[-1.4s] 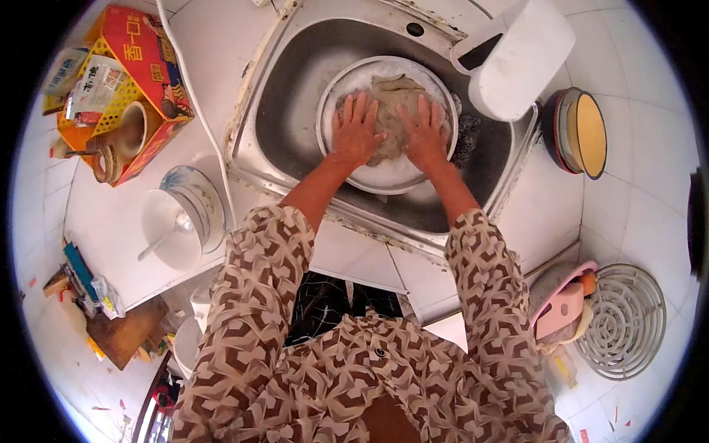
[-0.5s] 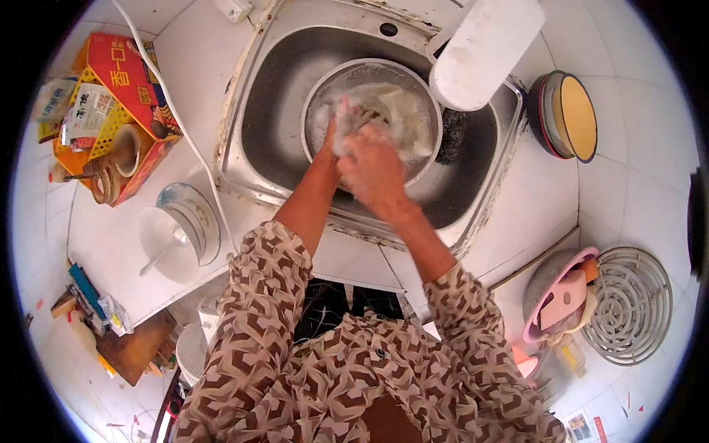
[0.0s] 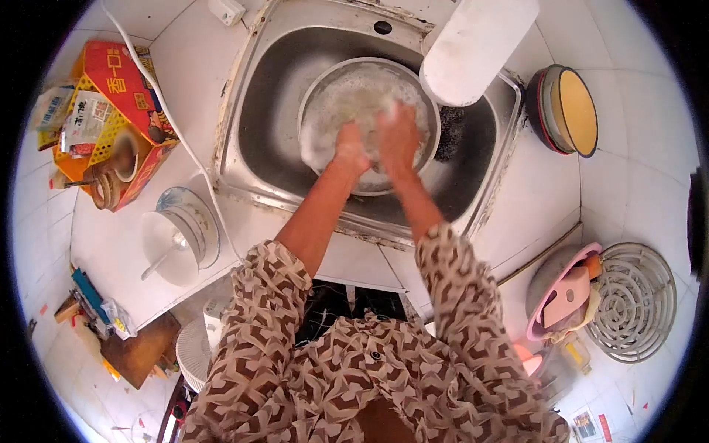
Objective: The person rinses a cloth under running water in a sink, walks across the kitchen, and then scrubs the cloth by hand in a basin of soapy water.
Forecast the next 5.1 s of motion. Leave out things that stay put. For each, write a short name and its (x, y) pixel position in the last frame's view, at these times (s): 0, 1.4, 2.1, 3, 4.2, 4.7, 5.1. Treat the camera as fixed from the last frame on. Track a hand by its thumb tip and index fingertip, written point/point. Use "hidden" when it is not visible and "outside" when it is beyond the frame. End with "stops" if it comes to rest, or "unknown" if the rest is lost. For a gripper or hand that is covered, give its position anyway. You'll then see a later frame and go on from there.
gray-brown dishcloth: (368, 124) (356, 114) (364, 118) (344, 135) (340, 150) (355, 157) (373, 120)
left hand: (360, 116)/(373, 111) (360, 124)/(374, 121) (316, 107)/(341, 108) (357, 132)/(365, 125) (348, 115)/(374, 116) (379, 136)/(387, 134) (344, 123)/(339, 107)
right hand: (380, 113)/(389, 106) (364, 119)/(372, 104) (391, 111)/(403, 100) (332, 149)/(337, 132) (334, 157)/(331, 124) (347, 118)/(343, 101) (402, 107)/(409, 95)

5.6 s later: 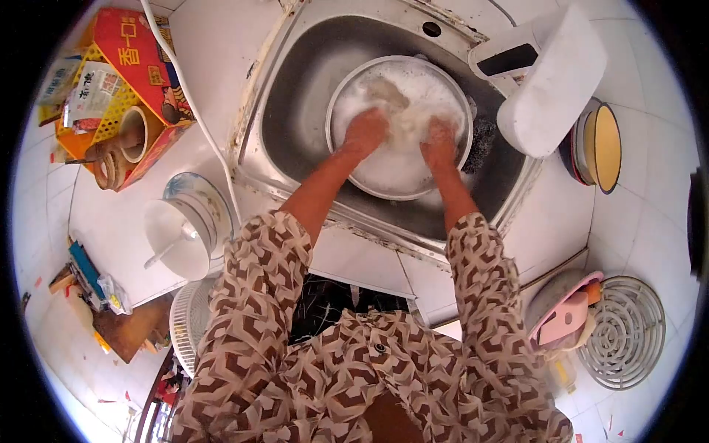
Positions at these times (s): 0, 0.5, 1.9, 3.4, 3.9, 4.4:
gray-brown dishcloth: (399, 114) (401, 133) (399, 135) (392, 167) (417, 174) (450, 238)
left hand: (385, 132)/(384, 112) (381, 109)/(408, 111) (381, 101)/(405, 114) (396, 142)/(416, 148) (387, 159)/(390, 144) (452, 248)/(483, 213)
right hand: (416, 140)/(429, 118) (355, 184)/(361, 167) (377, 169)/(369, 145) (388, 144)/(386, 125) (472, 155)/(451, 149) (408, 252)/(465, 181)

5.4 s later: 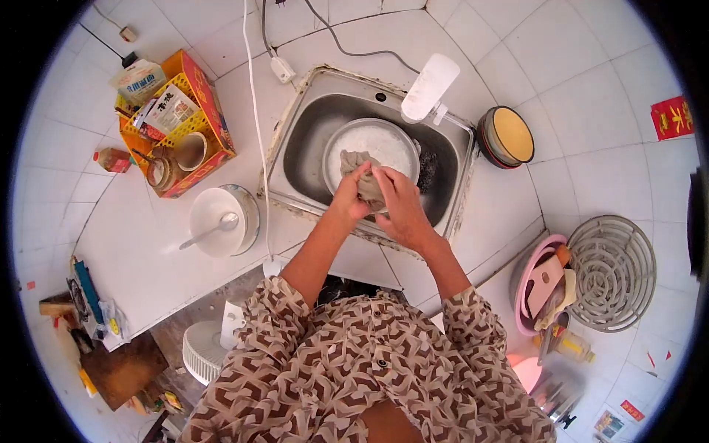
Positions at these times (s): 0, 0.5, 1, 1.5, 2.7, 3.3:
gray-brown dishcloth: (364, 179) (390, 201) (384, 172) (391, 154) (392, 177) (399, 199)
left hand: (367, 162)/(380, 166) (385, 179)/(411, 207) (399, 182)/(387, 166) (388, 141)/(407, 164) (392, 189)/(385, 175) (395, 179)/(395, 166)
right hand: (384, 212)/(376, 177) (395, 170)/(386, 152) (375, 139)/(380, 137) (413, 124)/(393, 122) (394, 146)/(388, 149) (402, 165)/(383, 163)

